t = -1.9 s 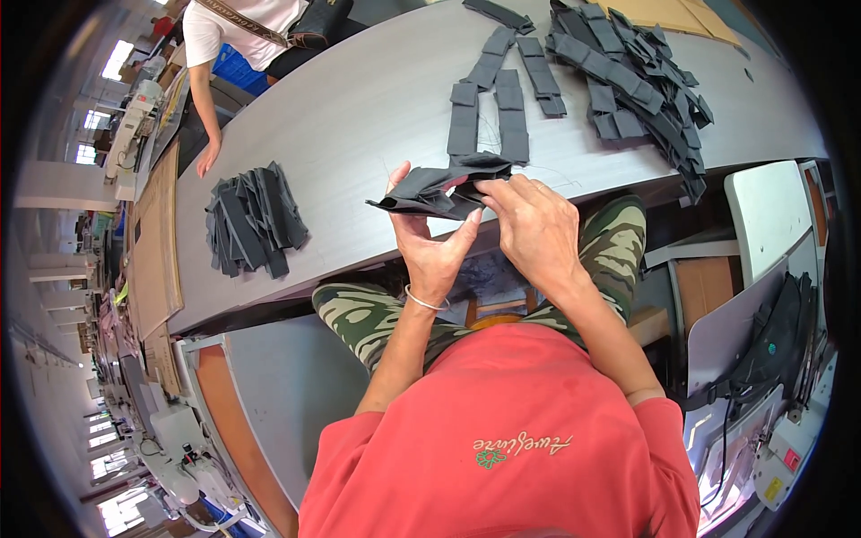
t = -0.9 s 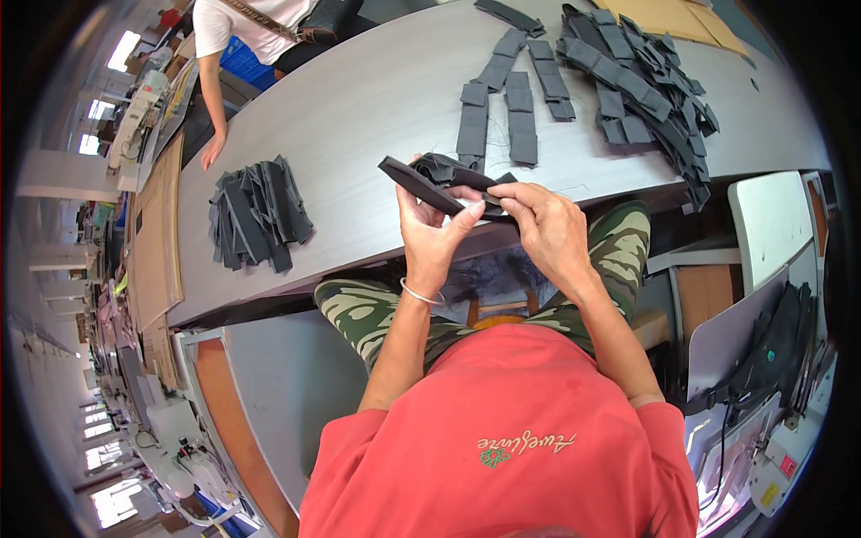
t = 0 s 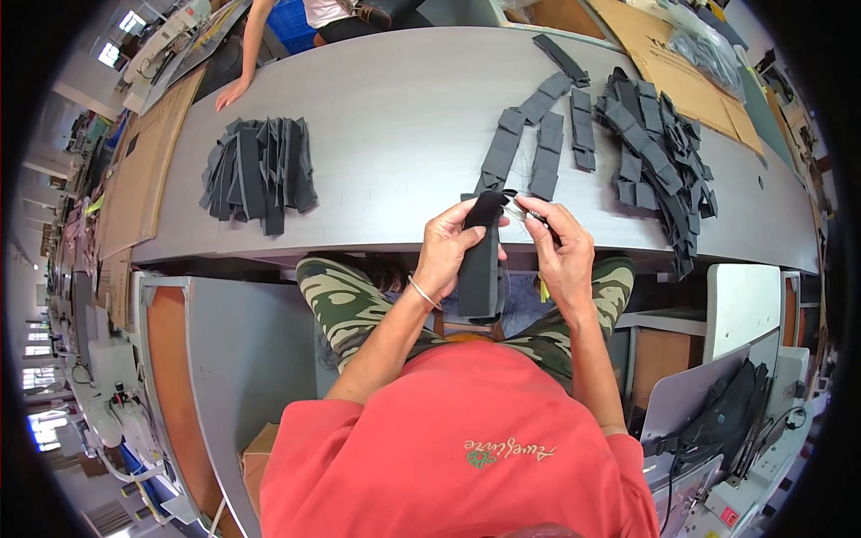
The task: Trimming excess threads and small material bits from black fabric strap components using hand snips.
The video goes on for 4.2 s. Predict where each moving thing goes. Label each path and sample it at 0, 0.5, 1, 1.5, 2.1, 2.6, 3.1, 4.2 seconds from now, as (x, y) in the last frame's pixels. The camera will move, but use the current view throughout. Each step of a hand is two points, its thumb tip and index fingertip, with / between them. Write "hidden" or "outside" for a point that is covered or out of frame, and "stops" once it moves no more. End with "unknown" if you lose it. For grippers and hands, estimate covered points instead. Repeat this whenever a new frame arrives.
black fabric strap: (480, 256) (475, 230) (483, 226) (486, 229) (476, 232) (480, 238) (484, 238) (502, 254)
thread snips with yellow-green ribbon: (530, 214) (521, 230) (514, 226) (519, 231) (516, 226) (517, 231) (520, 234) (564, 234)
left hand: (485, 232)/(496, 199) (472, 204)/(476, 178) (490, 232)/(487, 177) (485, 240)/(493, 190) (466, 243)/(486, 192) (471, 244)/(492, 195) (474, 249)/(498, 202) (500, 259)/(498, 188)
right hand: (529, 222)/(524, 202) (515, 235)/(510, 219) (511, 225)/(507, 213) (520, 236)/(513, 224) (523, 230)/(518, 221) (521, 235)/(513, 223) (526, 242)/(516, 232) (539, 240)/(540, 229)

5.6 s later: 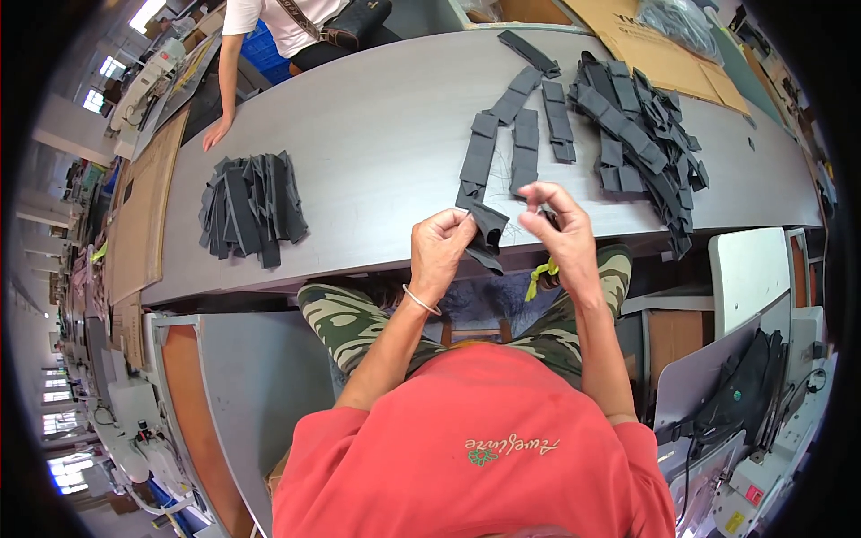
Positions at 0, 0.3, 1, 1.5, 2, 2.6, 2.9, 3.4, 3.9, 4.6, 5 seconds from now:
black fabric strap: (487, 234) (492, 240) (492, 244) (487, 245) (491, 240) (477, 236) (480, 232) (476, 240) (466, 244) (469, 249) (469, 252)
thread snips with yellow-green ribbon: (543, 213) (518, 219) (567, 205) (511, 224) (512, 221) (527, 204) (531, 211) (532, 212) (513, 219) (508, 223) (508, 224)
left hand: (473, 216)/(478, 230) (478, 216)/(481, 233) (482, 224)/(482, 242) (477, 223)/(479, 240) (480, 224)/(484, 236) (464, 213)/(466, 227) (466, 213)/(470, 221) (463, 205)/(455, 236) (448, 203)/(445, 236) (455, 206)/(465, 225) (456, 209)/(468, 227)
right hand: (517, 213)/(520, 194) (509, 221)/(507, 210) (542, 203)/(541, 205) (520, 226)/(516, 214) (518, 222)/(511, 215) (522, 212)/(519, 195) (526, 217)/(522, 198) (525, 217)/(526, 195) (516, 225)/(512, 208) (514, 230)/(509, 213) (516, 230)/(510, 216)

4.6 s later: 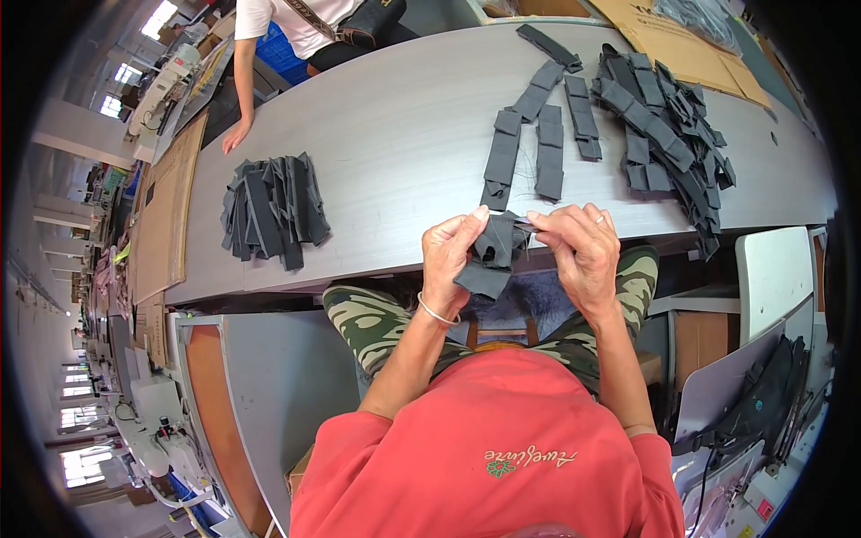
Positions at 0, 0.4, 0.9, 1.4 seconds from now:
black fabric strap: (494, 253) (494, 255) (494, 250) (518, 246)
thread snips with yellow-green ribbon: (533, 226) (533, 228) (570, 239) (583, 240)
left hand: (479, 208)/(489, 228) (480, 211)/(492, 230) (476, 205)/(493, 225) (501, 242)/(509, 217)
right hand: (540, 233)/(534, 216) (541, 234)/(535, 219) (540, 245)/(544, 211) (556, 239)/(562, 241)

